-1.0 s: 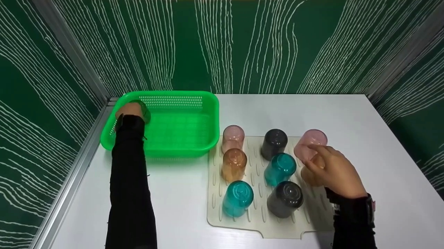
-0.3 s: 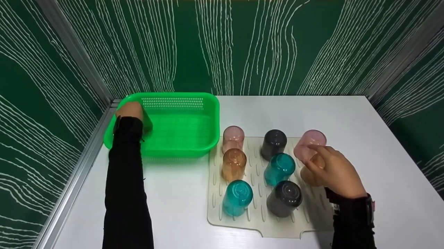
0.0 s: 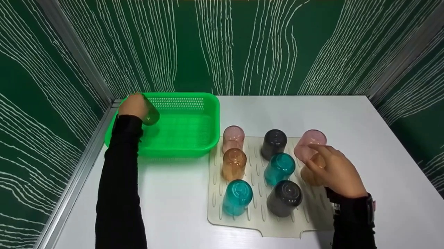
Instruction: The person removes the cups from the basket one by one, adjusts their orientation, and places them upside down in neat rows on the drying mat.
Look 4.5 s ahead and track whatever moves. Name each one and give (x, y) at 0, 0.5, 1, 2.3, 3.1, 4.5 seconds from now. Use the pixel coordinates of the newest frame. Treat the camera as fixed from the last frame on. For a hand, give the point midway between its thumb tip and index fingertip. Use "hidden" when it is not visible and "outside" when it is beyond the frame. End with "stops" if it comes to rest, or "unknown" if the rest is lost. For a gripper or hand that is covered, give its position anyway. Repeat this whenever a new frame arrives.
translucent amber cup: (147, 111) (179, 93) (229, 136) (251, 159) (268, 172) (328, 186)
left hand: (153, 102) (181, 88) (220, 137) (241, 160) (253, 170) (210, 149)
right hand: (315, 151) (317, 150) (315, 150) (281, 163) (281, 169) (338, 181)

